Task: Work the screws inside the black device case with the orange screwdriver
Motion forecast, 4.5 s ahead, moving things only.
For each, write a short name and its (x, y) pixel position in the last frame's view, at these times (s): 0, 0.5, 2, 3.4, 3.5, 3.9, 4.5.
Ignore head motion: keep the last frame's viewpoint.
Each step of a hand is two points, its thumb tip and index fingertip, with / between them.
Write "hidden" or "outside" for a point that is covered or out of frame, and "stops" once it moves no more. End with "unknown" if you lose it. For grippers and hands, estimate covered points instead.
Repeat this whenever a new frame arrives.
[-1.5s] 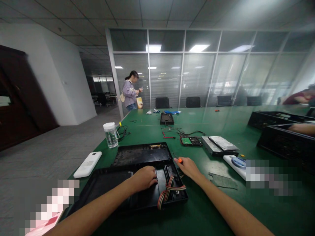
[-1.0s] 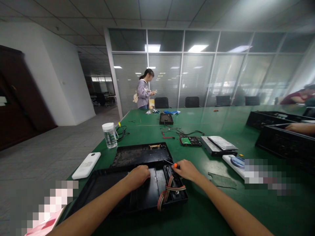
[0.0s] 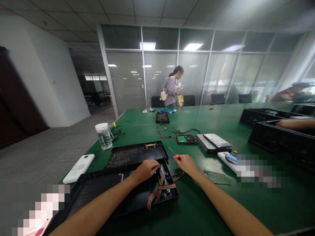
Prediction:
orange-handled screwdriver: (177, 157) (178, 151) (162, 160) (160, 159) (160, 158) (160, 158) (195, 144)
right hand: (175, 157)/(178, 164) (179, 158)/(179, 152) (163, 152)/(170, 153) (159, 146)/(165, 148) (159, 147)/(163, 147) (158, 148)/(165, 151) (196, 147)/(194, 149)

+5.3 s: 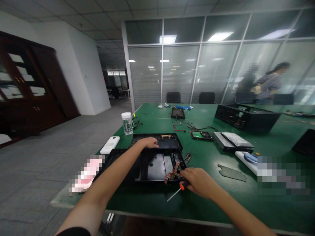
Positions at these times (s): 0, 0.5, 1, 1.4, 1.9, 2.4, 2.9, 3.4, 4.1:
orange-handled screwdriver: (182, 187) (192, 191) (194, 167) (195, 154) (196, 152) (194, 151) (196, 150) (196, 141) (189, 149)
black case panel with ribbon cables: (143, 167) (150, 169) (150, 139) (149, 143) stops
black case panel with gold strip: (156, 142) (156, 140) (153, 159) (146, 172) (148, 168) stops
left hand: (159, 147)/(156, 147) (156, 149)/(158, 146) (148, 178)/(151, 176) (143, 190)/(145, 187) (178, 163)/(179, 158) (178, 159)/(178, 161) (177, 156)/(177, 158) (176, 158)/(179, 159) (176, 159)/(179, 151)
right hand: (187, 183)/(183, 179) (200, 188)/(195, 185) (182, 155)/(176, 148) (195, 152)/(190, 149) (192, 150)/(190, 151) (190, 150)/(188, 152) (192, 149)/(190, 151) (194, 147)/(195, 147) (194, 144)/(194, 147)

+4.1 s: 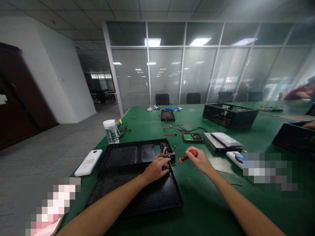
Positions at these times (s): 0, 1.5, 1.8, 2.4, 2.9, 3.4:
orange-handled screwdriver: (182, 159) (180, 161) (175, 160) stops
left hand: (168, 171)/(171, 161) (169, 171)/(172, 167) (169, 171)/(172, 167) (169, 171)/(171, 167) (169, 171)/(171, 169) (169, 172)/(172, 164)
right hand: (187, 152)/(188, 156) (184, 156)/(185, 158) (178, 149)/(180, 151) (172, 147)/(180, 150) (169, 149)/(177, 152) (173, 147)/(178, 153)

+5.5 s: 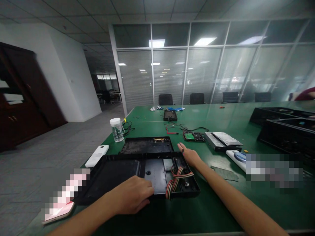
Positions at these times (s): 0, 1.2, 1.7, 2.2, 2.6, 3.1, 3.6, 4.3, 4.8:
orange-handled screwdriver: (183, 151) (182, 152) (182, 151) (186, 146) (189, 149) (179, 150) (178, 151) (172, 148) (171, 149)
left hand: (147, 204)/(148, 200) (156, 156)/(158, 157) (169, 158)/(169, 159) stops
right hand: (187, 153)/(183, 147) (178, 154)/(181, 159) (179, 151)/(182, 157) (187, 148)/(188, 147) (193, 139)/(193, 143) (188, 142)/(187, 145) (181, 144)/(184, 148) (171, 138)/(177, 141) (170, 139)/(176, 142)

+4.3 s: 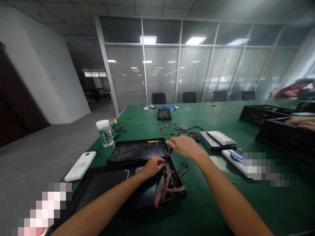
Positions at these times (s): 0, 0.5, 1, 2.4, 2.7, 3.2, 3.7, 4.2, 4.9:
orange-handled screwdriver: (168, 154) (168, 155) (169, 156) (183, 186) (188, 232) (176, 188) (182, 168) (186, 154) (187, 153)
black case panel with ribbon cables: (129, 187) (129, 187) (129, 187) (126, 189) (134, 198) (134, 182) (133, 149) (134, 154) (134, 154)
black case panel with gold strip: (138, 150) (138, 150) (138, 150) (138, 150) (139, 152) (141, 146) (133, 178) (137, 186) (138, 186)
left hand: (164, 166)/(166, 165) (164, 166)/(166, 165) (163, 166)/(166, 166) (151, 164)/(145, 165) (143, 164)/(141, 161) (144, 160)/(144, 157) (134, 211)/(133, 212) (149, 205)/(142, 201) (169, 169)/(169, 169)
right hand: (168, 142)/(173, 145) (167, 144)/(173, 146) (166, 145)/(173, 148) (176, 182)/(177, 184) (194, 227)/(186, 216) (183, 188)/(181, 183) (177, 159)/(171, 153) (186, 155)/(184, 153) (185, 154)/(184, 154)

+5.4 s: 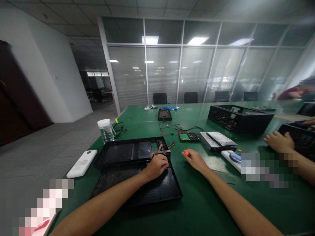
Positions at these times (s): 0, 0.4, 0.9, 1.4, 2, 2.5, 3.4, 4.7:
orange-handled screwdriver: (187, 153) (189, 152) (188, 147) (191, 146) (187, 158) (181, 157) (171, 153) (179, 145)
left hand: (168, 165)/(169, 167) (169, 165)/(169, 166) (169, 167)/(168, 168) (168, 166)/(169, 168) (168, 167)/(170, 158) (168, 167)/(170, 158) (168, 167)/(170, 157) (168, 167)/(170, 162)
right hand: (184, 154)/(182, 155) (185, 152)/(185, 157) (187, 152)/(189, 151) (191, 152)/(192, 149) (195, 146)/(193, 149) (190, 149)/(188, 151) (168, 145)/(175, 147) (181, 136)/(183, 138)

